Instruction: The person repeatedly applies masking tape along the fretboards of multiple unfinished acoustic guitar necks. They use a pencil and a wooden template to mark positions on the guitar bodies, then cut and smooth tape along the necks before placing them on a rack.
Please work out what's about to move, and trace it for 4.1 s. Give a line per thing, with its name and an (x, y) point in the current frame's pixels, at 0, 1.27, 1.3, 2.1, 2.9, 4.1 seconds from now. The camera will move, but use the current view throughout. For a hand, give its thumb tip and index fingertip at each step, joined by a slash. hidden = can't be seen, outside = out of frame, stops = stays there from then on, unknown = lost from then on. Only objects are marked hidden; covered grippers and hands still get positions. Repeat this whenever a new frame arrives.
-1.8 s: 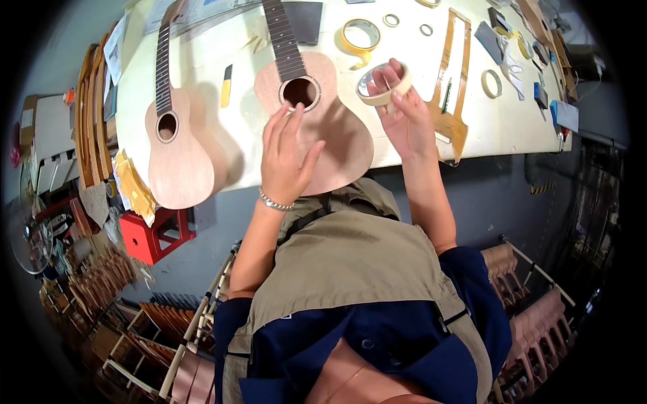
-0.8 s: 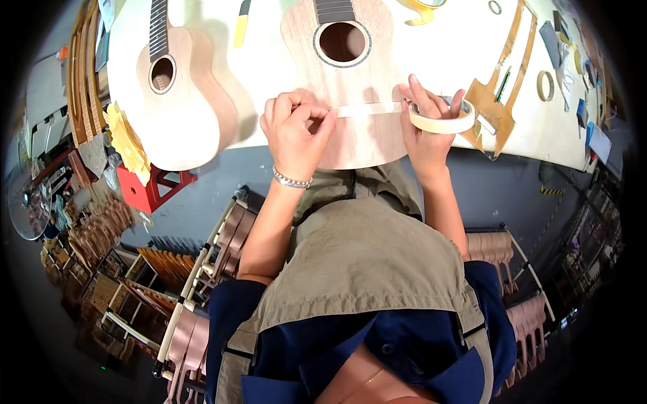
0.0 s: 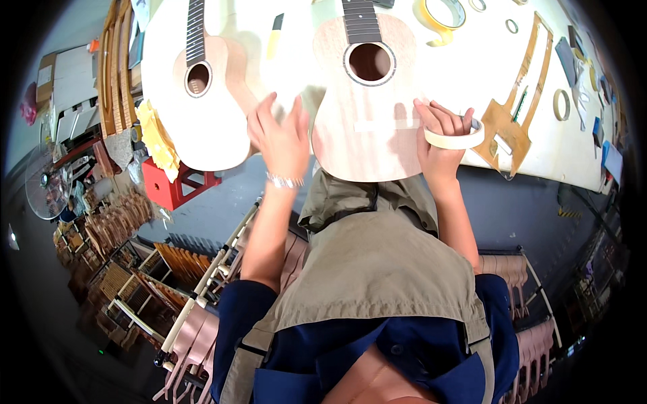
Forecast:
cream masking tape roll: (453, 132) (428, 165) (427, 154) (214, 144) (279, 125) (278, 118)
yellow-handled blade: (274, 36) (349, 126) (310, 113) (150, 119) (150, 119) (219, 145)
left hand: (308, 110)/(299, 94) (336, 114)/(335, 115) (288, 97)/(291, 99) (202, 148)/(200, 148) (207, 133)/(197, 127) (228, 134)/(226, 137)
right hand: (425, 123)/(416, 102) (368, 181)/(361, 187) (373, 159)/(372, 157) (205, 160)/(203, 135) (256, 117)/(232, 102) (254, 118)/(235, 107)

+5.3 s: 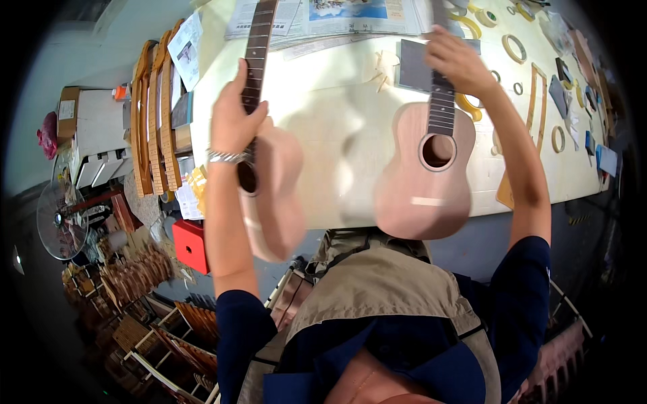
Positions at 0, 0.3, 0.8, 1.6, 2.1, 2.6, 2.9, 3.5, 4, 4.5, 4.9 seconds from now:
unfinished wooden ukulele: (438, 150) (364, 46) (345, 45) stops
unfinished wooden ukulele: (249, 176) (180, 149) (262, 110) stops
yellow tape roll: (469, 100) (472, 97) (475, 94) (440, 192) (440, 213) (438, 215) (434, 212) (436, 202) (430, 202) (391, 232) (421, 206)
yellow-handled blade: hidden hidden (246, 160) (246, 160) (246, 160) (244, 155) (243, 152) (242, 149) (378, 180) (381, 175) (352, 192)
left hand: (265, 103)/(241, 60) (235, 156)/(264, 122) (324, 147)/(353, 136) (336, 153)/(337, 154) (275, 111)/(271, 94) (269, 113)/(264, 85) (306, 149)/(300, 111) (248, 156)/(238, 157) (374, 184)/(377, 159) (379, 182)/(384, 155) (374, 194)/(375, 178)
right hand: (443, 64)/(436, 58) (450, 91)/(453, 70) (470, 104)/(477, 97) (463, 219)/(467, 192) (423, 196)/(468, 201) (421, 198)/(467, 202) (419, 194)/(461, 201) (417, 181)/(438, 174) (413, 181)/(427, 171) (372, 211)/(369, 205) (399, 199)/(429, 193)

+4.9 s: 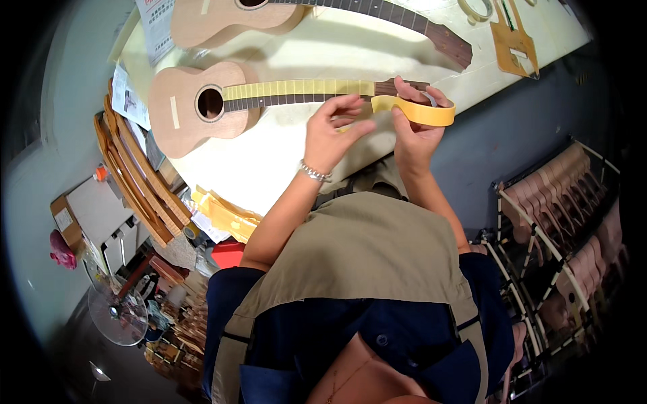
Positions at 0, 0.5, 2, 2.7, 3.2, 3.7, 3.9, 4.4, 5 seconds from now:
yellow tape roll: (425, 108) (451, 103) (435, 100) (431, 102) (471, 89) (511, 80) (487, 64) (478, 60) (473, 60)
yellow-handled blade: (346, 127) (346, 127) (358, 128) (363, 105) (349, 53) (341, 48) stops
left hand: (367, 119)/(359, 102) (233, 102)/(227, 97) (361, 139)/(359, 119) (367, 100)/(359, 80) (359, 59)/(354, 45) (313, 18)/(312, 23) (270, 1)/(267, 1) outside (364, 48)/(355, 2)
right hand: (396, 110)/(424, 87) (444, 99)/(466, 78) (402, 90)/(441, 74) (397, 92)/(419, 71) (440, 83)/(463, 65) (527, 89)/(526, 69) (464, 55)/(495, 40) (454, 47)/(491, 42) (447, 45)/(462, 41)

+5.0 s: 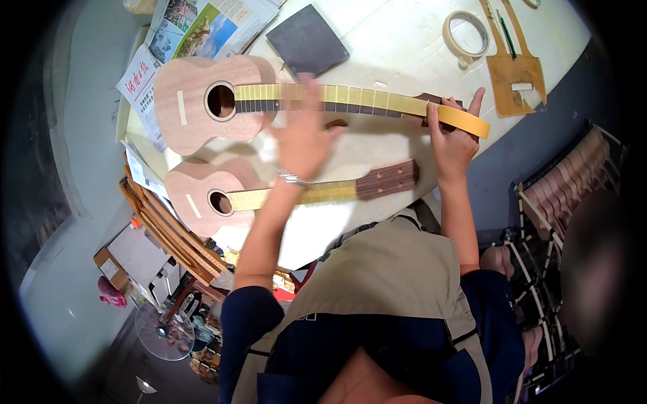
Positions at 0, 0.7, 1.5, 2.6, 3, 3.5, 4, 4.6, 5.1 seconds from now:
yellow tape roll: (463, 120) (463, 124) (456, 138) (476, 128) (474, 123) (466, 126) (465, 126) (408, 202) (399, 18)
yellow-handled blade: (332, 125) (382, 115) (372, 140) (372, 140) (372, 140) (372, 140) (371, 135) (395, 117) (380, 153)
left hand: (344, 128)/(323, 81) (380, 125)/(372, 105) (383, 140)/(380, 117) (243, 102)/(234, 94) (272, 118)/(236, 87) (374, 140)/(369, 97) (381, 133)/(377, 117) (390, 117)/(382, 91) (354, 103)/(348, 83)
right hand: (432, 107)/(451, 94) (430, 106)/(451, 84) (421, 134)/(445, 117) (450, 114)/(501, 103) (449, 108)/(502, 104) (437, 106)/(487, 96) (435, 107)/(476, 92) (377, 173)/(376, 160) (349, 170)/(349, 165)

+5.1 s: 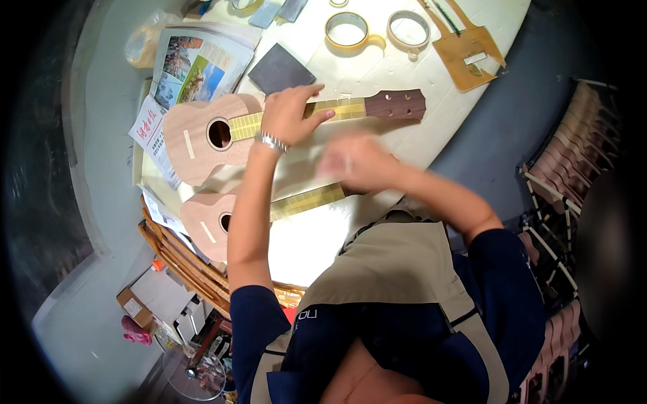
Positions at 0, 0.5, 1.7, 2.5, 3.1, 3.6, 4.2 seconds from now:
unfinished wooden ukulele: (219, 133) (170, 187) (284, 309) (505, 258) (507, 269) (495, 265) (500, 262)
unfinished wooden ukulele: (231, 223) (239, 254) (322, 304) (514, 261) (515, 268) (504, 263) (508, 261)
yellow-handled blade: (354, 133) (346, 149) stops
left hand: (327, 114)/(320, 98) (151, 152)/(139, 136) outside/(269, 400) (482, 258)/(490, 244) (447, 230)/(440, 219) (450, 235)/(446, 226) (455, 239)/(451, 230)
right hand: (332, 170)/(332, 166) (341, 201)/(331, 193) (280, 328)/(266, 300) (512, 263)/(511, 262) (514, 277)/(505, 280) (504, 278)/(496, 277) (516, 269)/(507, 275)

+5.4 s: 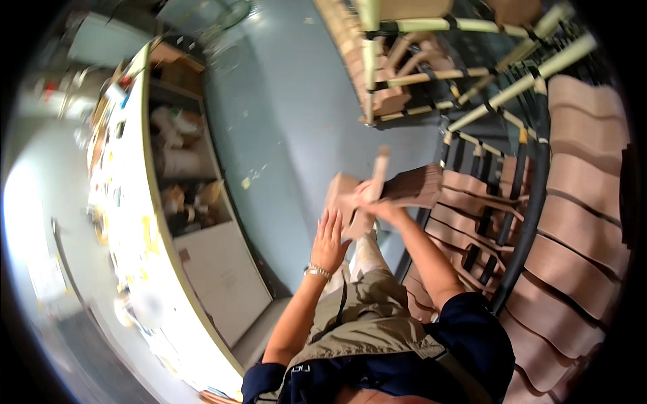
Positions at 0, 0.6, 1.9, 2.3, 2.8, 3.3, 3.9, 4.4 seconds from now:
yellow-handled blade: hidden (164, 361) (186, 332) (182, 337) stops
unfinished wooden ukulele: (352, 210) (220, 376) (193, 368) stops
unfinished wooden ukulele: (356, 190) (213, 342) (189, 297) (170, 318) (168, 315) (162, 317) stops
brown slotted template: (141, 237) (141, 237) (141, 237) (141, 237) (140, 238) (158, 323) stops
green pencil: hidden hidden (136, 237) (143, 232) (152, 225) (160, 313) (167, 312) (171, 311)
left hand: (347, 240)/(339, 220) (194, 372)/(195, 369) (193, 327)/(195, 333) (195, 331)/(198, 334) (193, 325)/(195, 331) (194, 313)/(181, 332) (196, 310)/(183, 322) (193, 310)/(182, 320)
right hand: (366, 197)/(367, 192) (148, 333)/(145, 325) (154, 314)/(159, 303) (139, 228)/(140, 223) (159, 228)/(149, 226) (172, 312)/(161, 312) (175, 311)/(168, 312) (175, 313)/(173, 315)

